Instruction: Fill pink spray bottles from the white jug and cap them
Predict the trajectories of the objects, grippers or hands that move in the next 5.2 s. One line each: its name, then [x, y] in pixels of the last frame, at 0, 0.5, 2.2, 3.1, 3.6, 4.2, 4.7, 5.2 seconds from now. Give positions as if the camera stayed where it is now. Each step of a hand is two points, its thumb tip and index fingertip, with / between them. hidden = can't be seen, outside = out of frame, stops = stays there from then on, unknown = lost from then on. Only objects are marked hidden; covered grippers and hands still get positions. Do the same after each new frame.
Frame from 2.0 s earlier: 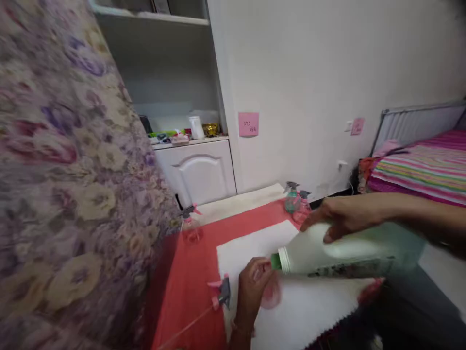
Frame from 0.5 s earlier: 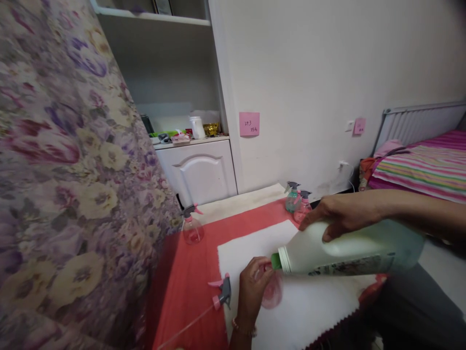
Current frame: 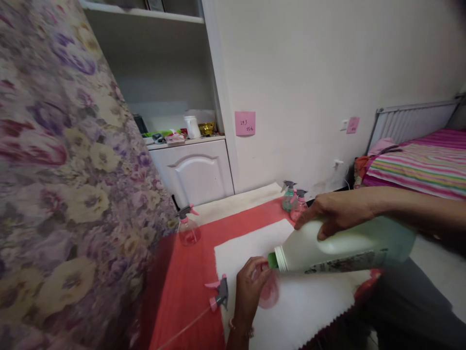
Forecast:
white jug with green spout: [344, 246] [343, 246] [339, 248] [262, 220] stops
grey and pink spray head with tube: [221, 291] [221, 291] [221, 291] [221, 291] [221, 291] [227, 294] [225, 287] [220, 254]
left hand: [270, 269]/[270, 264] [270, 269]/[271, 264] [262, 263]/[265, 253] [274, 301]/[262, 262] [278, 302]/[266, 263] [225, 294]/[230, 291] [217, 301]/[222, 296] [231, 265]/[225, 261]
right hand: [326, 243]/[299, 236] [324, 242]/[298, 234] [331, 229]/[311, 211] [279, 242]/[280, 220] [285, 296]/[275, 266] [280, 309]/[272, 263] [280, 309]/[269, 266] [279, 306]/[268, 265]

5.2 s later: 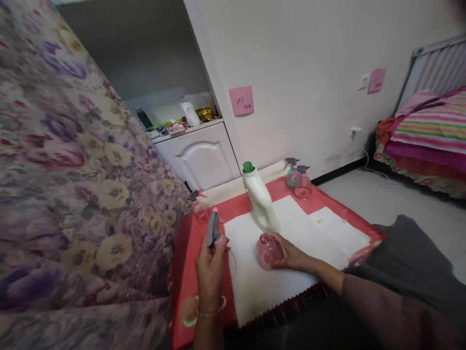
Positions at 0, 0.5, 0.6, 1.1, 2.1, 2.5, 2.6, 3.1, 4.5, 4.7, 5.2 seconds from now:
grey and pink spray head with tube: [214, 229] [224, 217] [233, 219] [259, 229] [261, 230] [261, 230] [261, 230] [261, 230] [260, 225] stops
left hand: [224, 238]/[221, 234] [235, 225]/[231, 217] [242, 225]/[239, 218] [267, 237]/[264, 234] [268, 238]/[264, 235] [269, 239]/[265, 233] [269, 240]/[266, 233] [267, 243]/[261, 232] [262, 230]/[260, 234] stops
right hand: [273, 267]/[265, 236] [273, 268]/[265, 235] [273, 269]/[265, 235] [272, 267]/[265, 235] [272, 269]/[264, 235] [275, 250]/[267, 233] [272, 241]/[266, 231] [264, 244]/[260, 238] [261, 244]/[261, 238] stops

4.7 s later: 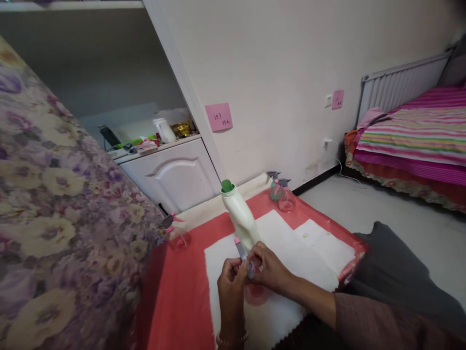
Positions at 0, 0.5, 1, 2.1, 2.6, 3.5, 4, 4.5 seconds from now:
clear pink spray bottle: [256, 290] [256, 290] [256, 290] [256, 290] [256, 290] [256, 290] [261, 285] [263, 281]
left hand: [247, 261]/[245, 266] [247, 262]/[246, 266] [247, 262]/[245, 267] [246, 262]/[246, 267] [247, 262]/[245, 267] [243, 266]/[250, 266] [245, 276]/[251, 280] [247, 278]/[251, 287]
right hand: [245, 282]/[249, 264] [246, 281]/[247, 268] [244, 278]/[248, 267] [244, 277]/[248, 267] [243, 280]/[249, 265] [260, 292]/[256, 266] [269, 282]/[262, 263] [273, 276]/[264, 258]

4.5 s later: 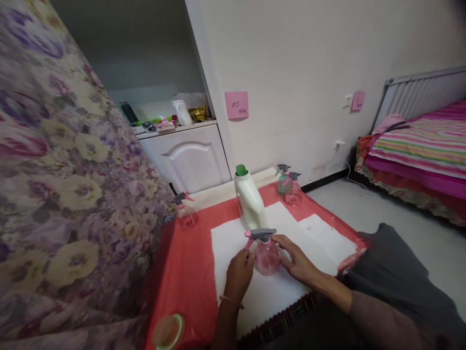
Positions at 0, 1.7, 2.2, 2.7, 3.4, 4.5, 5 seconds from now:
clear pink spray bottle: [267, 258] [303, 203] stops
grey and pink spray head with tube: [261, 235] [303, 185] stops
right hand: [277, 254]/[269, 239] [303, 208]/[305, 191] [303, 209]/[306, 192] [308, 210]/[309, 192] [305, 280]/[291, 269] unknown

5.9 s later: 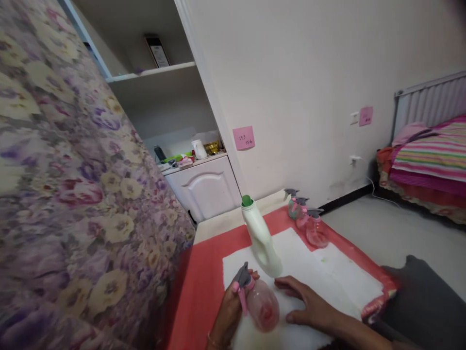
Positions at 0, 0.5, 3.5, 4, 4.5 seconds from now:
clear pink spray bottle: [263, 306] [274, 309] hidden hidden [268, 300]
grey and pink spray head with tube: [242, 281] [261, 278] [254, 273] [256, 274] [259, 279]
left hand: [248, 282]/[254, 271] [263, 284]/[269, 274] unknown
right hand: [288, 322]/[276, 281] [275, 328]/[268, 281] [257, 292]/[261, 276] [257, 289]/[262, 275] [260, 289]/[266, 278]

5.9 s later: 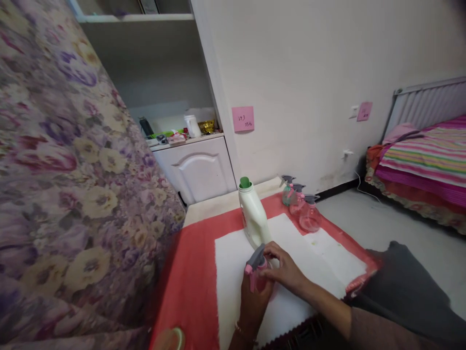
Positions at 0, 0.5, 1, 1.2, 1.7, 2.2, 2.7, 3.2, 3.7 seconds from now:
clear pink spray bottle: hidden hidden hidden [265, 283] [263, 285] [259, 293] stops
grey and pink spray head with tube: [254, 262] [257, 263] [258, 261] [259, 254] [265, 228] [262, 229] [241, 245] [230, 258] [227, 257]
right hand: [259, 273]/[262, 262] [260, 270]/[256, 264] [258, 267]/[254, 260] [257, 260]/[254, 253] [263, 236]/[260, 227] [255, 238]/[259, 229] [236, 254]/[241, 249] [229, 265]/[237, 262] [237, 260]/[236, 243]

